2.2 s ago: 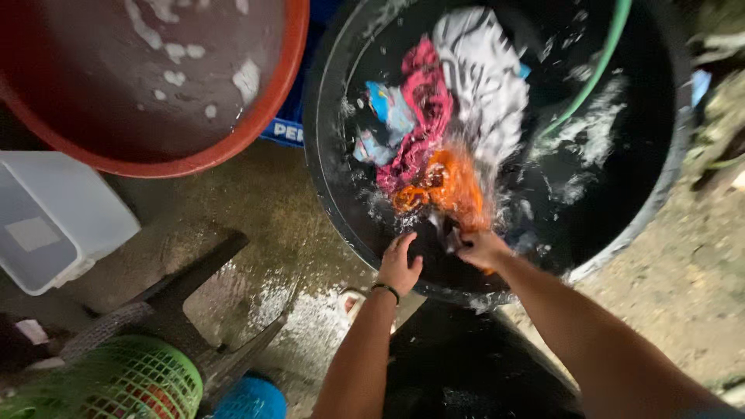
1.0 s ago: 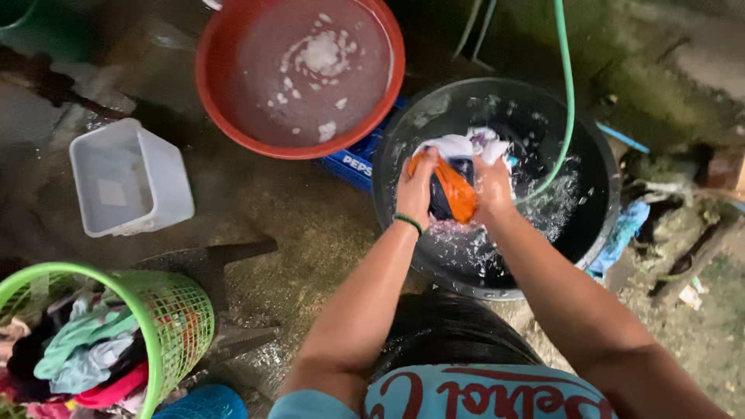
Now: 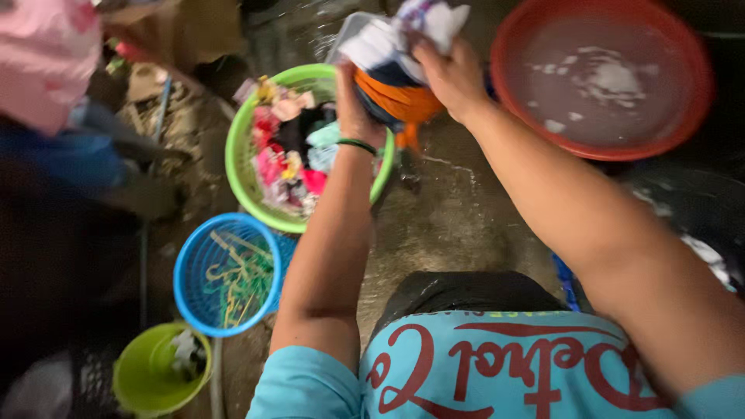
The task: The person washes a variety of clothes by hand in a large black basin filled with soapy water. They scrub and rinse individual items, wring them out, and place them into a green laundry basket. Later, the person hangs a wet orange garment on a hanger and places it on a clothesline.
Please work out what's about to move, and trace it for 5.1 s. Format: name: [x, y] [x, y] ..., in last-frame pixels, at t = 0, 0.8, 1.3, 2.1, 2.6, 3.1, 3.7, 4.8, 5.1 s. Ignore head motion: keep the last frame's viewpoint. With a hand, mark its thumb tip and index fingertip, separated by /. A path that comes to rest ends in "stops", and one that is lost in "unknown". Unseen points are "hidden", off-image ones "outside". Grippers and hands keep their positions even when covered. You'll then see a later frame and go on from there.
orange garment with straps: [402, 99] [297, 154] stops
bundle of pink, blue and white clothes: [704, 250] [704, 250] [704, 250] [674, 265] [665, 269] [634, 283] [709, 269] outside [708, 210]
navy blue garment: [384, 93] [345, 125] stops
left hand: [343, 69]/[364, 60] [442, 158]/[438, 130] [579, 249]/[584, 235] [585, 282]/[577, 272] [584, 283]/[573, 272] [581, 281]/[573, 271] [653, 291]/[662, 239] [738, 243]/outside [666, 206]/[674, 201]
right hand: [415, 53]/[414, 54] [447, 156]/[450, 132] [596, 284]/[610, 271] [596, 261]/[591, 261] [632, 263]/[627, 268] [605, 291]/[626, 286] [716, 291]/[737, 286] outside outside

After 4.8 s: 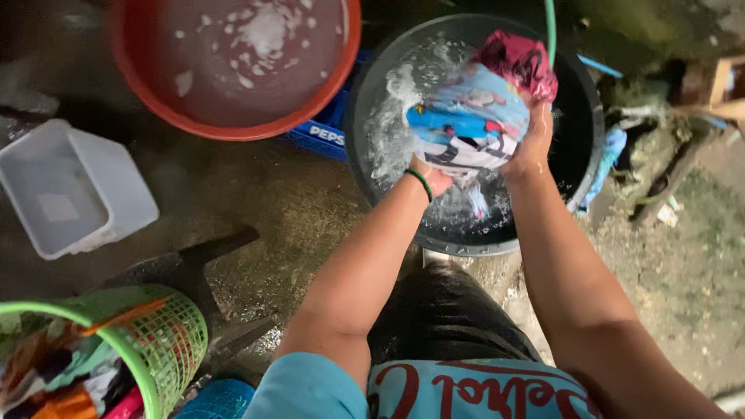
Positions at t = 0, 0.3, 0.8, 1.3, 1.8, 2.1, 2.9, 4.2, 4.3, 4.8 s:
bundle of pink, blue and white clothes: [480, 111] [389, 142] [18, 349] [7, 412] [2, 398] stops
small black garment: hidden hidden hidden hidden hidden hidden [499, 98] [330, 240] [292, 274] outside
left hand: [442, 127]/[460, 124] [363, 164]/[366, 152] [11, 401]/outside [96, 398]/outside [240, 292]/[225, 260] [346, 238]/[343, 202] [401, 184]/[399, 168] [315, 227]/[340, 229] [268, 254]/[293, 254] outside
right hand: [544, 99]/[512, 82] [432, 121]/[415, 115] [16, 318]/[4, 297] [140, 364]/[104, 346] [256, 295]/[244, 263] [374, 230]/[369, 198] [500, 113]/[519, 87] [322, 247]/[338, 234] [275, 276]/[287, 259] outside

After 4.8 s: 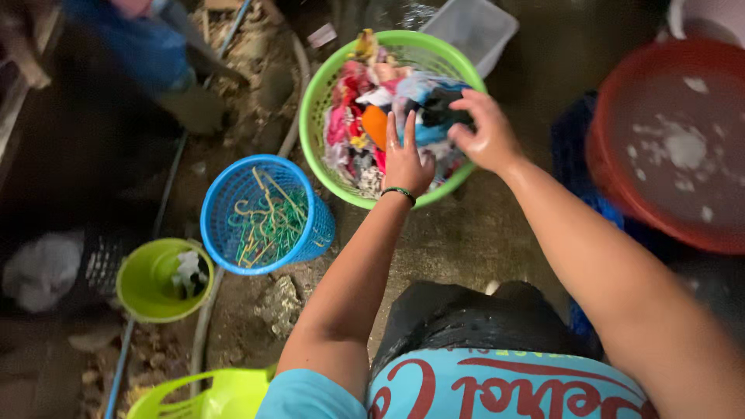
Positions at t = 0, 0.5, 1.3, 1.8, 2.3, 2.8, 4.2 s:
small black garment: [442, 108] [445, 59] [445, 59] [445, 59] [445, 59] [445, 59] hidden
left hand: [433, 158]/[414, 109] [447, 136]/[423, 80] [445, 132]/[416, 89] [410, 190]/[396, 178] [386, 156]/[373, 154] [296, 193]/[284, 197] outside
right hand: [454, 135]/[457, 103] [449, 119]/[432, 68] [450, 113]/[426, 72] [472, 148]/[462, 147] [398, 147]/[385, 142] [330, 196]/[292, 200] unknown

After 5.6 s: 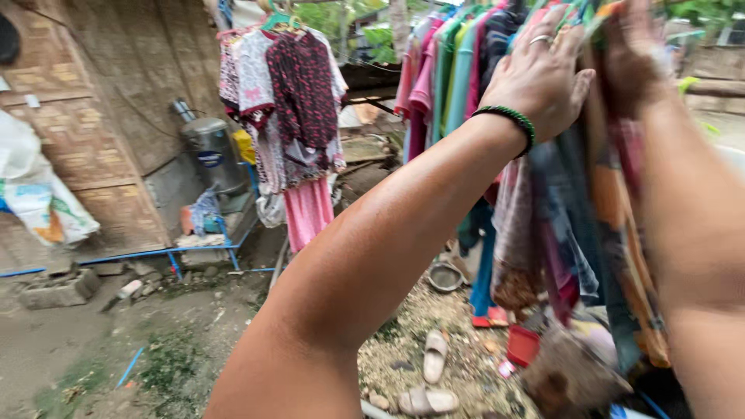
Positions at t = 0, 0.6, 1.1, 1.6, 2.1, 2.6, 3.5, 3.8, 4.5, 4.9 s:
bunch of clothes on hangers: [536, 151] [408, 114] [345, 101] [309, 94] [288, 82] [278, 78] hidden hidden hidden hidden
left hand: [585, 76]/[576, 21] [400, 48]/[409, 21] [324, 50]/[332, 26] [285, 42]/[289, 21] [255, 42]/[262, 19] [266, 56]/[261, 34] [381, 249]/[393, 233] [411, 320]/[434, 307] outside outside
right hand: [595, 15]/[560, 3] [417, 34]/[426, 11] [335, 35]/[346, 14] [297, 31]/[306, 19] [269, 26]/[278, 5] [273, 55]/[279, 34] [378, 257]/[394, 237] [402, 324]/[431, 306] outside outside

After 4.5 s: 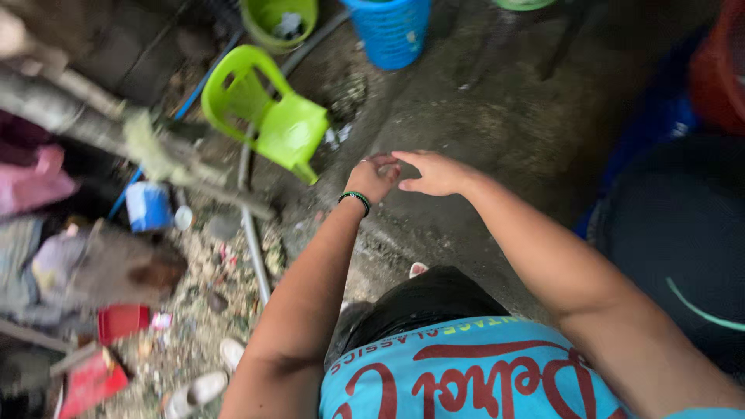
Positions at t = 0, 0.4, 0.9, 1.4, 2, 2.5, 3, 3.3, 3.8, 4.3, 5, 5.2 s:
left hand: [397, 170]/[393, 161] [459, 98]/[454, 87] [445, 29]/[438, 27] outside outside outside [413, 3]/[411, 8] [390, 16]/[389, 22] [386, 17]/[386, 24] outside outside outside
right hand: [402, 189]/[395, 153] [475, 138]/[476, 105] [456, 25]/[452, 14] outside outside outside outside [409, 19]/[402, 20] outside outside outside outside

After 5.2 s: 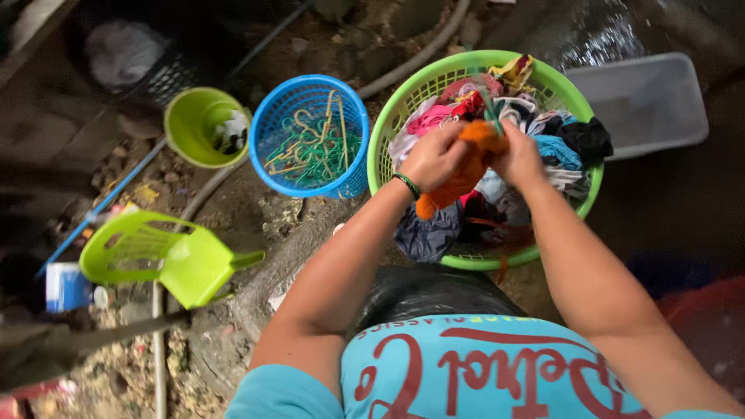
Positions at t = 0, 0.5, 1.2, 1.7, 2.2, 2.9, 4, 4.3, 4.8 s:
orange garment with straps: [466, 163] [333, 111] [118, 348] outside outside outside outside outside outside
green clothes hanger: [489, 111] [351, 178] outside outside outside outside outside outside outside
left hand: [458, 142]/[465, 127] [248, 104]/[266, 85] [157, 376]/[155, 366] outside outside outside outside outside outside
right hand: [484, 151]/[488, 121] [423, 176]/[420, 154] outside outside outside outside outside outside outside

